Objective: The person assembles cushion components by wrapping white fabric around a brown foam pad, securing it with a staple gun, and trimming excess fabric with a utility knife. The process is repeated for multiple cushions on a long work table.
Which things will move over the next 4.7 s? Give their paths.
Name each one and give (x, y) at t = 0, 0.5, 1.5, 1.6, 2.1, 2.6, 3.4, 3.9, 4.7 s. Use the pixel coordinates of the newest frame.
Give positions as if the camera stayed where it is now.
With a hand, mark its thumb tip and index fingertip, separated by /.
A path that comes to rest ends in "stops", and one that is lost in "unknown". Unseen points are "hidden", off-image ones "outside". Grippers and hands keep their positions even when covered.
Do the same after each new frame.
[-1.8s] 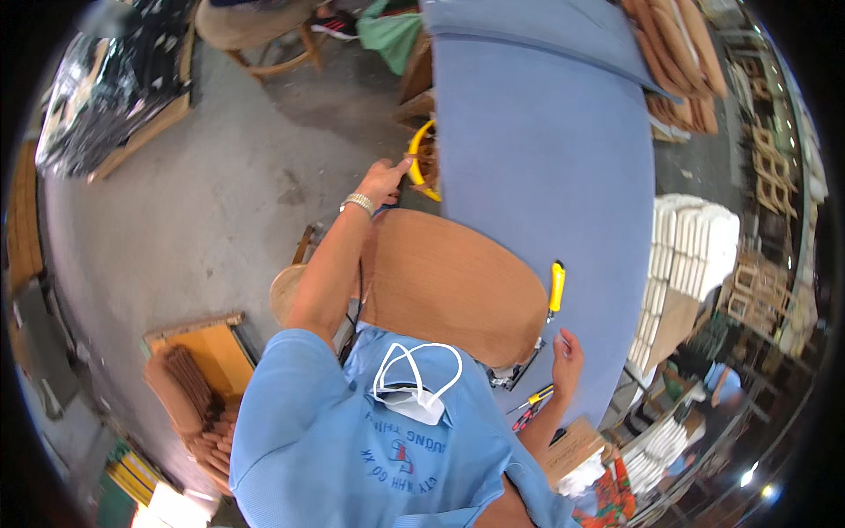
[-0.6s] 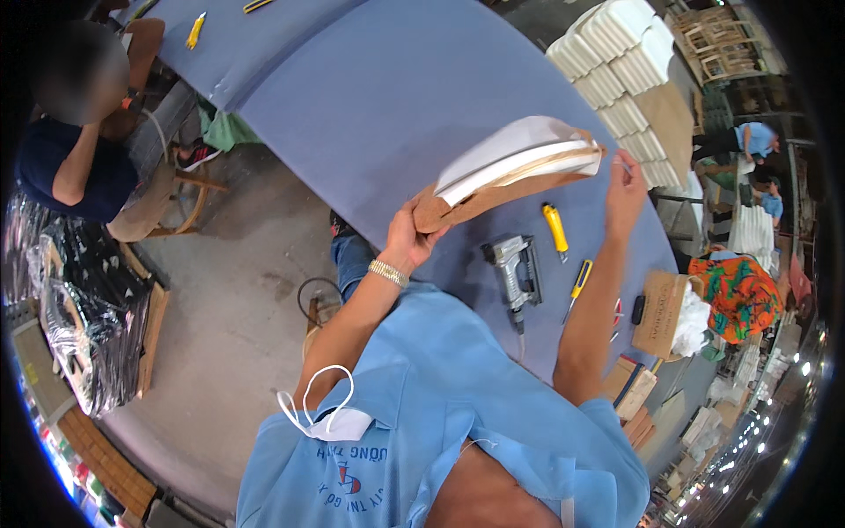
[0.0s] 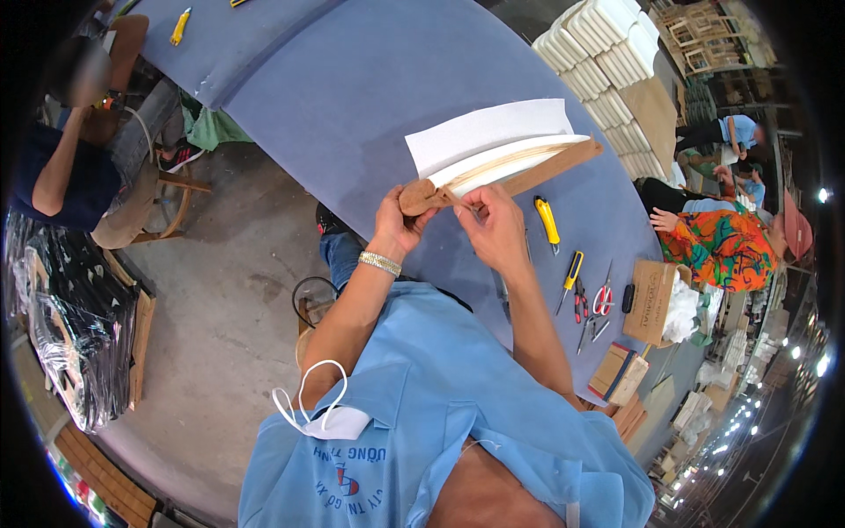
brown cushion with white lining: (502, 158) (498, 155) (503, 161) (506, 168) (504, 166) (503, 178) (500, 163) (497, 167) (501, 179)
left hand: (398, 185)/(424, 185) (389, 181)/(418, 184) (421, 212)/(429, 176) (424, 216)/(432, 180) (420, 218)/(433, 180) (412, 215)/(434, 180) (423, 194)/(419, 175) (423, 200)/(417, 180) (435, 210)/(428, 175)
right hand: (460, 209)/(468, 200) (437, 204)/(455, 208) (428, 201)/(446, 195) (435, 203)/(449, 199) (435, 192)/(444, 202) (440, 199)/(438, 212) (432, 188)/(429, 199) (453, 219)/(443, 209) (494, 278)/(504, 268)

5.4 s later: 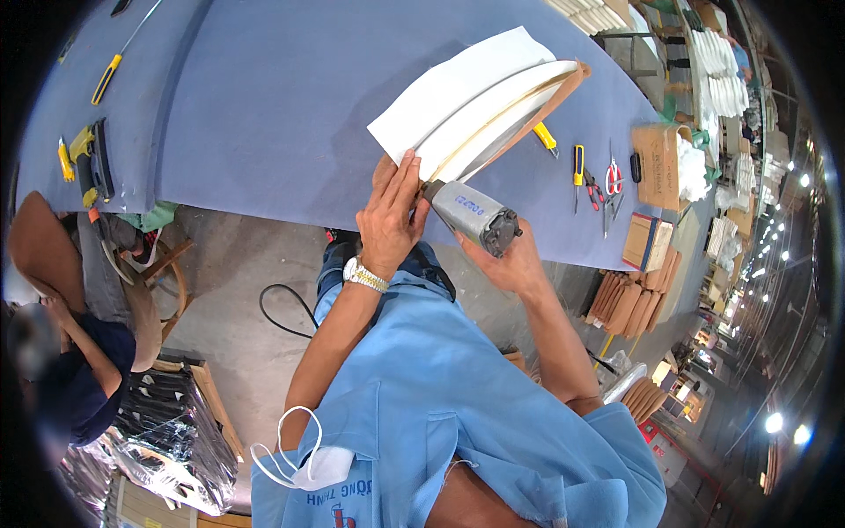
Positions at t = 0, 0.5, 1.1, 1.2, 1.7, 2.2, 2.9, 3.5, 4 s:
brown cushion with white lining: (475, 112) (469, 104) (468, 101) (466, 99) (471, 101) (478, 124) (485, 136) (466, 113) (399, 175)
silver pneumatic staple gun: (471, 218) (455, 218) (459, 219) (460, 222) (458, 225) (465, 247) (538, 208) stops
left hand: (420, 197)/(417, 156) (404, 200)/(405, 153) (405, 193)/(399, 146) (403, 193)/(398, 145) (404, 202)/(405, 150) (414, 225)/(423, 171) (432, 217)/(390, 180) (381, 206)/(352, 179) (207, 159)/(227, 112)
right hand: (459, 242)/(464, 218) (446, 251)/(444, 208) (446, 243)/(449, 210) (447, 244)/(450, 214) (449, 245)/(450, 217) (460, 275)/(457, 235) (527, 215)/(536, 195) (571, 70)/(544, 58) (521, 267)/(511, 225)

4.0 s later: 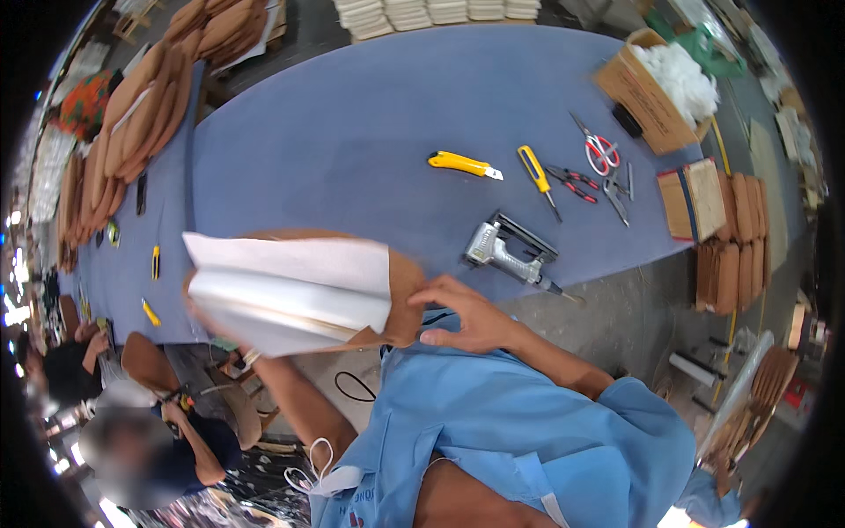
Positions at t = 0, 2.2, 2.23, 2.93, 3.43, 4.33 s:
brown cushion with white lining: (304, 290) (336, 248) (334, 248) (332, 245) (340, 250) (324, 243)
yellow utility knife: (463, 164) (289, 166) (289, 171) (275, 197) (280, 204) (288, 197)
left hand: (208, 312)/(217, 279) (269, 211)/(267, 216) (269, 211)/(267, 216) (269, 209)/(264, 214) (267, 214)/(264, 218) (254, 223)/(254, 224)
right hand: (425, 332)/(413, 293) (289, 176)/(279, 165) (285, 183)/(274, 174) (271, 202)/(263, 193) (272, 211)/(267, 198) (282, 199)/(277, 193)

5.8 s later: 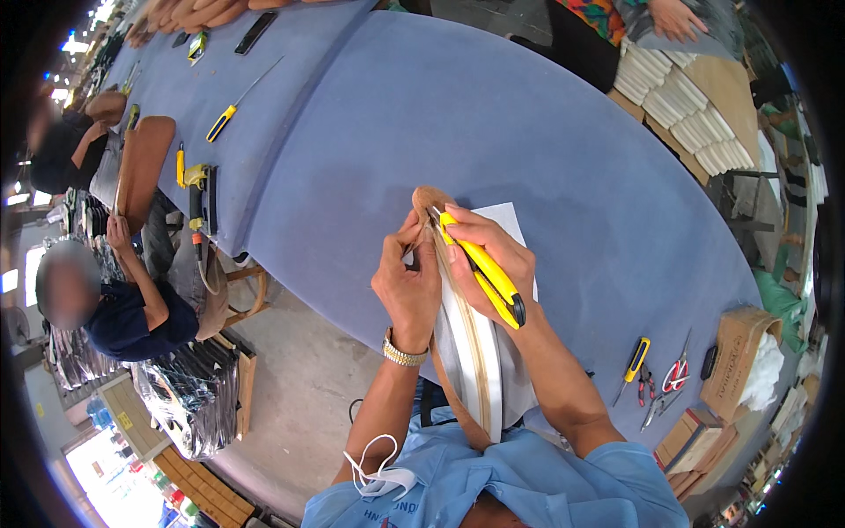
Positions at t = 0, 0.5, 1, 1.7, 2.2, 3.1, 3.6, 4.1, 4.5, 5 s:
brown cushion with white lining: (473, 330) (466, 331) (465, 324) (463, 313) (468, 293) (338, 327) (355, 329) stops
yellow utility knife: (482, 268) (475, 266) (478, 273) (577, 258) (541, 270) stops
left hand: (427, 233)/(419, 233) (418, 234)/(408, 225) (417, 231)/(408, 220) (410, 228)/(406, 219) (373, 250)/(371, 235) (432, 302)/(427, 290) (408, 346)/(405, 344) (398, 366)/(397, 363) (393, 368)/(390, 362) (399, 361)/(398, 358)
right hand: (455, 245)/(454, 228) (449, 243)/(451, 229) (449, 255)/(453, 238) (567, 269)/(582, 262) (517, 316)/(521, 318) (343, 385)/(306, 368) (409, 427)/(410, 422) (393, 460)/(394, 452) (385, 527)/(385, 515) outside

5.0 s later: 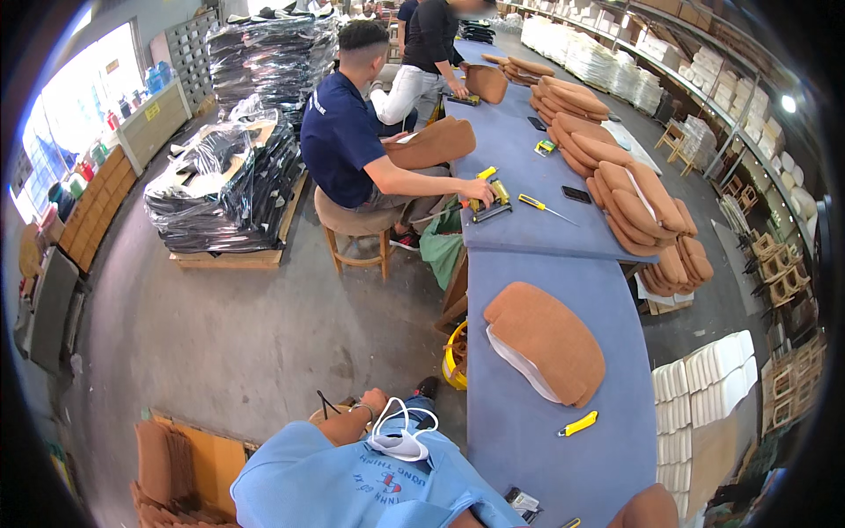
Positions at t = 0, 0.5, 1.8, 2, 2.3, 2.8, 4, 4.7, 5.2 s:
left hand: (389, 404)/(387, 402) (385, 401)/(383, 400) (390, 406)/(388, 404) (405, 401)/(405, 398) (450, 398)/(455, 391) (460, 410)/(468, 402) (409, 307)/(415, 310) (367, 328)/(375, 326) (387, 322)/(393, 323)
right hand: (577, 458)/(570, 449) (587, 496)/(584, 478) outside (641, 434)/(634, 424) (476, 407)/(476, 402) (466, 410)/(467, 407) (409, 318)/(412, 318) (378, 356)/(377, 356) (408, 379)/(412, 379)

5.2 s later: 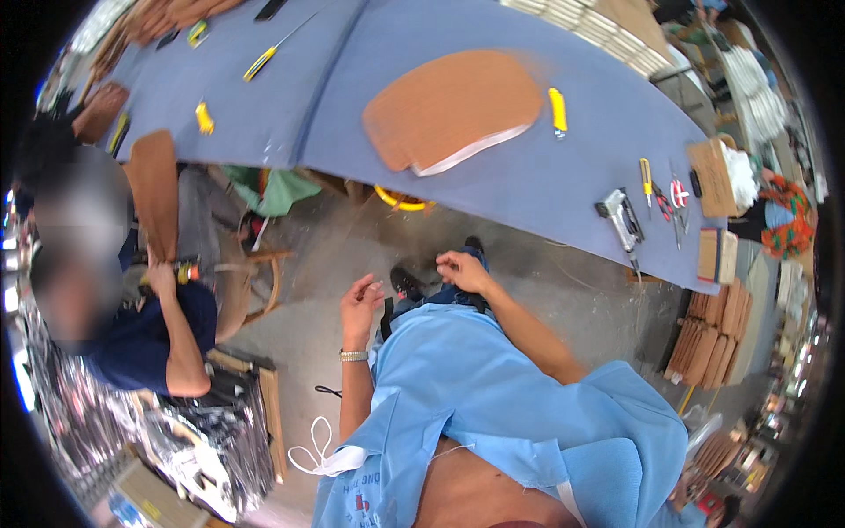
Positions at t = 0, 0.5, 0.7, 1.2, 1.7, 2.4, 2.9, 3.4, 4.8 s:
brown cushion with white lining: (453, 111) (453, 111) (455, 109) (451, 116) (514, 157) (485, 149) (485, 149) (491, 147) (524, 124)
yellow utility knife: (557, 112) (557, 112) (557, 112) (589, 108) (576, 94) (591, 112) stops
left hand: (373, 285)/(372, 276) (354, 171)/(355, 175) (356, 156)/(360, 163) (359, 157)/(365, 176) (447, 206)/(459, 228) (438, 248)/(433, 253) (438, 239)/(431, 245) (418, 197)/(423, 205) (459, 172)/(474, 176)
right hand: (439, 269)/(437, 262) (581, 174)/(580, 171) (559, 136)/(568, 132) (555, 95)/(555, 90) (577, 98)/(566, 99) (553, 223)/(548, 221) (548, 242)/(543, 242) (502, 199)/(495, 210) (506, 162)/(511, 188)

